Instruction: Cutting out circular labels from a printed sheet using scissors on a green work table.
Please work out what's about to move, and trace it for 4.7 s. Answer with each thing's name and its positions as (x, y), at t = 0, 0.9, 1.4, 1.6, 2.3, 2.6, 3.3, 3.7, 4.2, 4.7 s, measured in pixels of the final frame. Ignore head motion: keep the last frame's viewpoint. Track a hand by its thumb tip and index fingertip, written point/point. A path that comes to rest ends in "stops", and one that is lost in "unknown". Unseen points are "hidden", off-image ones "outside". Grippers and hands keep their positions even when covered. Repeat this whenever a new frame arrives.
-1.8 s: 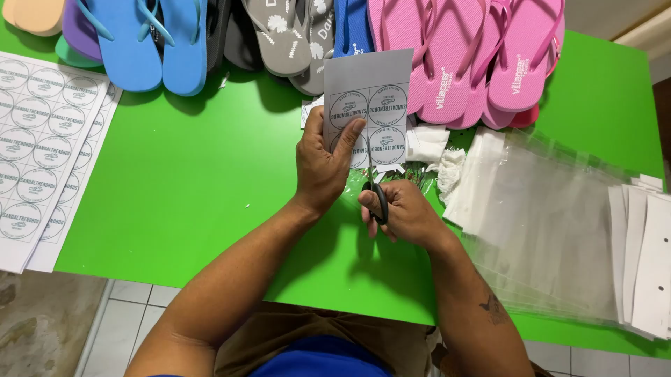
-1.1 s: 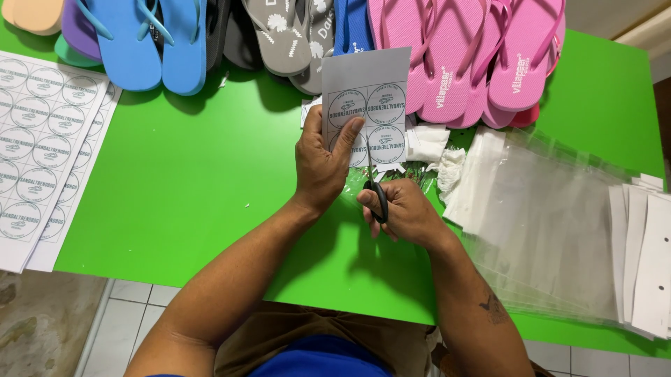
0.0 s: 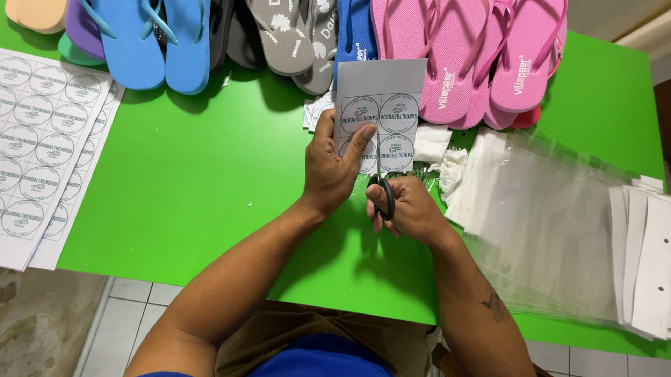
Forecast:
white paper piece with round labels: (379, 117) (377, 117) (365, 121) (366, 121) (371, 127) (371, 127) (371, 125) (383, 133) stops
left hand: (371, 127)/(359, 123) (369, 126)/(357, 123) (360, 104)/(345, 118) (359, 108)/(349, 127) (362, 118)/(354, 131) (361, 118)/(353, 130) (359, 124)/(347, 123) (373, 132)/(355, 118) stops
right hand: (367, 183)/(371, 215) (365, 184)/(371, 216) (358, 191)/(370, 219) (358, 194)/(370, 221) (362, 188)/(369, 219) (361, 189)/(370, 218) (360, 190)/(372, 219) (370, 186)/(374, 215) stops

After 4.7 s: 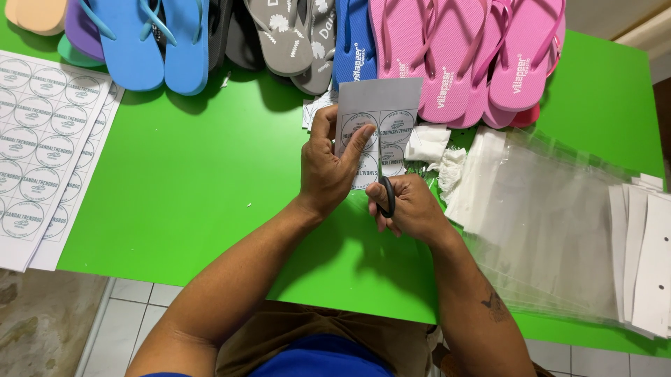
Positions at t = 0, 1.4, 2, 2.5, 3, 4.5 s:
white paper piece with round labels: (377, 132) (382, 140) (380, 139) (379, 139) (378, 147) (372, 154)
left hand: (368, 130)/(351, 116) (367, 128)/(362, 140) stops

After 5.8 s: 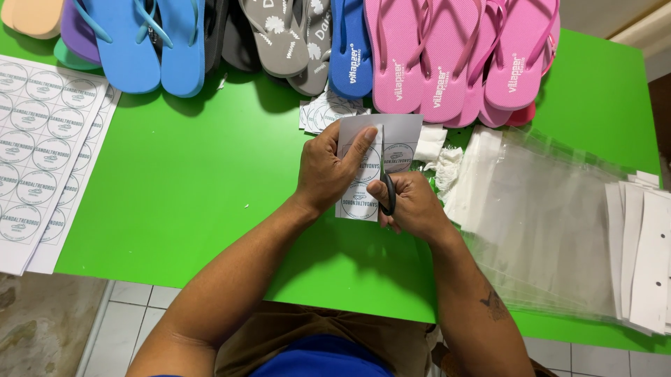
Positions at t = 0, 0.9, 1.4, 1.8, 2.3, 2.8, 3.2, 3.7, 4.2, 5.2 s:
black-handled scissors: (385, 178) (390, 179) (386, 178) (415, 157) (445, 156) (425, 157) (454, 157) (463, 156) (461, 156) (384, 180)
white paper piece with round labels: (375, 161) (377, 172) (375, 171) (382, 177) (382, 177) (383, 180) (394, 158) (389, 135) (384, 134) (362, 121)
white paper strip with round labels: hidden hidden hidden (321, 189) (292, 194) stops
left hand: (368, 131)/(361, 150) (374, 139)/(372, 151) (368, 136)/(366, 148) (348, 148)/(335, 155) (377, 205)/(361, 167) (380, 208)/(361, 161) (389, 177)/(381, 170) (361, 119)/(354, 125) (391, 153)/(382, 157) (378, 135)/(376, 141)
right hand: (371, 181)/(384, 213) (373, 180)/(381, 214) (369, 176)/(381, 212) (407, 151)/(388, 183) (408, 145)/(425, 146) (389, 168)/(421, 149) (408, 151)/(444, 141) (421, 146)/(456, 138) (419, 146)/(452, 140) (374, 180)/(366, 204)

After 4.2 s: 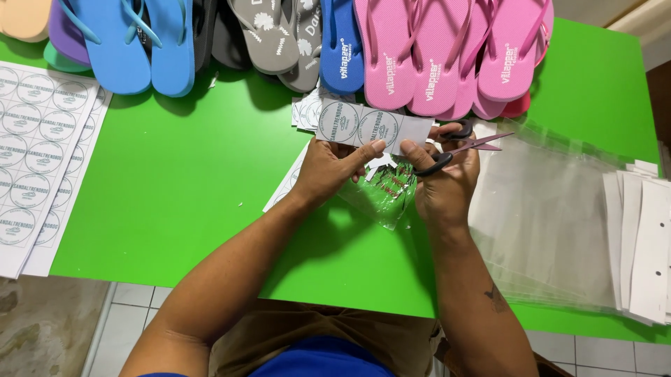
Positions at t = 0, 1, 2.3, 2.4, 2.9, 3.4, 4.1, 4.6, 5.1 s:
black-handled scissors: (453, 149) (376, 175) (376, 172) (377, 172) (375, 170) (375, 168) (372, 167) (368, 171) (374, 172)
white paper piece with round labels: (374, 128) (351, 116) (356, 120) (354, 120) (353, 118) (350, 116) (349, 115) (340, 122) (348, 126)
left hand: (381, 147)/(372, 152) (367, 129)/(366, 135) (369, 130)/(369, 139) (370, 131)/(370, 142) (371, 128)/(370, 141) (370, 124)/(370, 135) (368, 125)/(367, 129) (360, 116)/(359, 124) (368, 126)/(364, 132)
right hand: (410, 139)/(443, 132) (365, 174)/(358, 199) (364, 172)/(359, 200) (364, 170)/(359, 200) (363, 169)/(358, 201) (357, 169)/(356, 202) (354, 169)/(356, 202) (348, 180)/(355, 206) (358, 176)/(360, 204)

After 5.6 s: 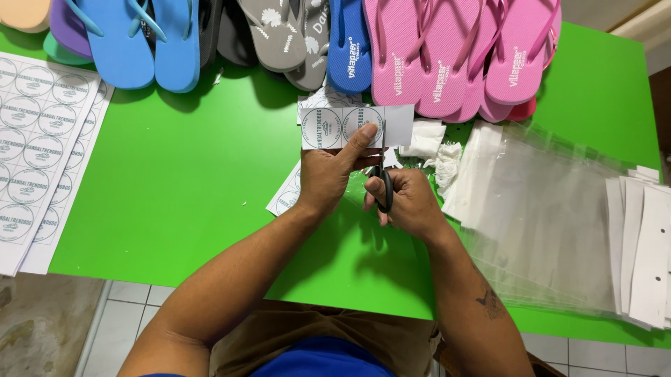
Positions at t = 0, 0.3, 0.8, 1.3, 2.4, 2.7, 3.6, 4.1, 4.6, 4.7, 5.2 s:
black-handled scissors: (383, 172) (383, 172) (381, 171) (385, 170) (385, 170) (387, 170) (389, 168) (389, 164) (440, 154) (443, 154) (457, 145)
white paper piece with round labels: (356, 127) (356, 127) (355, 127) (361, 132) (360, 132) (363, 134) (365, 135) (350, 135) (362, 140) (370, 136) (384, 116)
left hand: (378, 125)/(373, 130) (378, 124)/(373, 129) (375, 125)/(369, 128) (379, 131)/(368, 125) (379, 131)/(368, 123) (380, 133)/(369, 125) (381, 137)/(369, 127) (379, 137)/(367, 127) (393, 145)/(382, 138) (394, 144)/(384, 139) (370, 121)/(364, 130)
right hand: (365, 177)/(368, 205) (364, 177)/(368, 205) (361, 178)/(368, 206) (368, 175)/(370, 206) (366, 174)/(372, 206) (368, 174)/(373, 205) (370, 172)/(374, 203) (369, 165)/(375, 202) (387, 154)/(412, 141) (394, 151)/(423, 138) (450, 135)/(432, 137)

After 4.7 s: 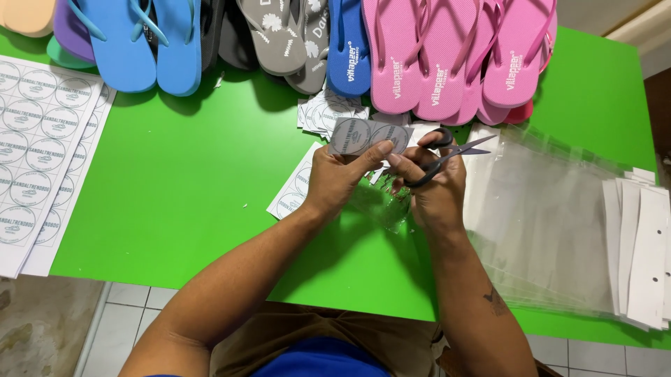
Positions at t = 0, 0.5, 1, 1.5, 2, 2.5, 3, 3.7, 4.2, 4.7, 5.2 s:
black-handled scissors: (441, 156) (455, 147) (376, 179) (381, 176) stops
white paper piece with round labels: (369, 138) (383, 119) (372, 108) (385, 121) (387, 123) (386, 123) (384, 121) (381, 119) (377, 120) (375, 127) (378, 129)
left hand: (393, 146)/(384, 141) (369, 124)/(363, 132) (357, 117)/(352, 131) (371, 128)/(365, 140) (371, 130)/(366, 143) (372, 131)/(366, 143) (371, 128)/(367, 139) (370, 127)/(365, 138) stops
right hand: (393, 153)/(421, 141) (448, 138)/(431, 140) (362, 181)/(359, 203) (367, 176)/(368, 204) (366, 173)/(372, 210) (366, 170)/(367, 207) (364, 172)/(366, 206) (361, 173)/(366, 204) stops

